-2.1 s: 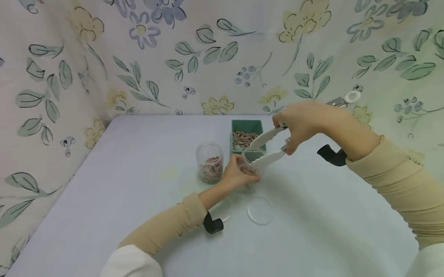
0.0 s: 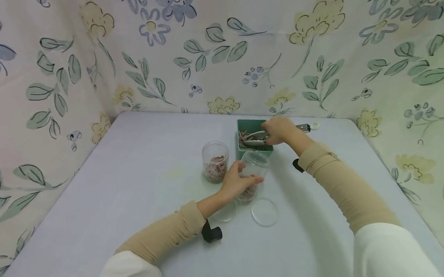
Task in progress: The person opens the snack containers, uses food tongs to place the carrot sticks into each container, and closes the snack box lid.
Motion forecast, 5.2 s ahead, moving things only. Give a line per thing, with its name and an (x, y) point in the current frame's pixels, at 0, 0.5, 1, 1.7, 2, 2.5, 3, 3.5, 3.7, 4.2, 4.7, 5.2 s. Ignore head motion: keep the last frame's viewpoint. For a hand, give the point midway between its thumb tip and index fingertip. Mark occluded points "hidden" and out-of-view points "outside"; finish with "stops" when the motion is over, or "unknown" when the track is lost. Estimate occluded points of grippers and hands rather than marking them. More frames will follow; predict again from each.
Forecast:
white-tipped metal tongs: (276, 134) (285, 128) (311, 126) (309, 138) (306, 122) (270, 125) (271, 129) (275, 132) (288, 126) (293, 142) (299, 131) (275, 122)
bunch of brownish snack sticks: (246, 139) (246, 135) (257, 140) (254, 168) hidden hidden hidden hidden hidden hidden hidden hidden
right hand: (268, 137) (275, 133) (297, 136) (293, 152) (289, 127) (257, 131) (259, 137) (264, 139) (276, 130) (281, 146) (285, 134) (271, 133)

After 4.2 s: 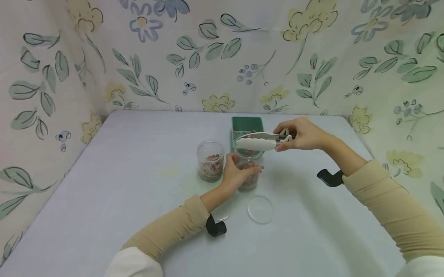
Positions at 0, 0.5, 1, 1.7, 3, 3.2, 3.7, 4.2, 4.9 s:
white-tipped metal tongs: (288, 139) (293, 129) (269, 120) (267, 124) (298, 134) (297, 136) (304, 124) (295, 149) (289, 163)
bunch of brownish snack sticks: hidden hidden hidden (244, 141) (247, 147) (247, 157) hidden hidden hidden
right hand: (276, 144) (280, 132) (265, 131) (263, 133) (284, 143) (281, 146) (294, 116) (293, 140) (281, 156)

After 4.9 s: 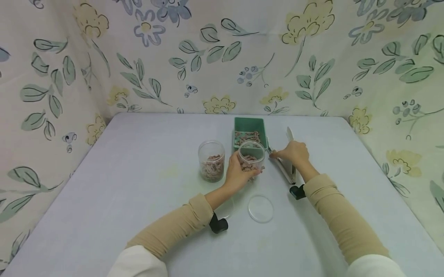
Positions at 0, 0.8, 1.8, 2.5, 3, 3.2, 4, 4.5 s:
clear plastic jar: (212, 161) (212, 161) (211, 161) (213, 176) (220, 192) (222, 194) (217, 166) (222, 193)
clear round lid: (224, 209) (224, 209) (218, 207) (238, 163) (236, 176) (236, 178) (231, 160) (234, 180)
left hand: (249, 160) (232, 179) (212, 162) (215, 175) (225, 189) (226, 190) (216, 169) (224, 191)
right hand: (281, 156) (281, 133) (216, 211) (237, 164) (235, 178) (235, 178) (230, 158) (234, 180)

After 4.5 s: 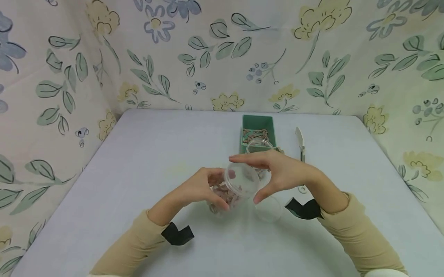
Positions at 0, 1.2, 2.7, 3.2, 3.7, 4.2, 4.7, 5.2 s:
clear plastic jar: (259, 155) (259, 155) (259, 155) (259, 155) (259, 155) (259, 155) (259, 155) (264, 164)
clear plastic jar: (229, 192) (230, 196) (221, 164) stops
clear round lid: (242, 180) (241, 186) (218, 151) stops
clear round lid: (268, 209) (268, 209) (268, 209) (268, 209) (268, 209) (267, 210) (271, 206) (285, 192)
left hand: (232, 190) (233, 196) (221, 163) (220, 164) (212, 154) (247, 178) (252, 172) (258, 162)
right hand: (242, 179) (240, 186) (215, 153) (224, 142) (261, 191) (265, 211) (268, 208) (284, 189)

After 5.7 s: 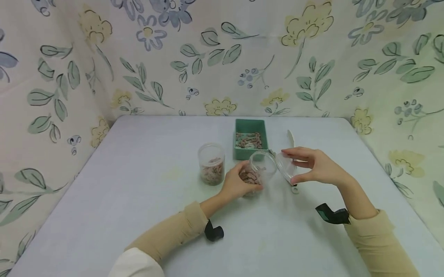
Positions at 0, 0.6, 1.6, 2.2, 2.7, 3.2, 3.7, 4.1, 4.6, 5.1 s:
clear plastic jar: (257, 172) (263, 207) (259, 201) (263, 226) (258, 206) (262, 226) (254, 190) (254, 178) (252, 171) (249, 167)
clear round lid: (286, 167) (280, 191) (274, 189) (278, 204) (272, 190) (276, 202) (265, 171) (260, 161) (254, 156) (250, 156)
left hand: (256, 175) (265, 205) (261, 203) (260, 221) (259, 205) (258, 222) (256, 188) (255, 174) (254, 170) (252, 168)
right hand: (286, 168) (282, 190) (272, 190) (278, 204) (270, 190) (276, 203) (262, 172) (258, 158) (252, 159) (247, 157)

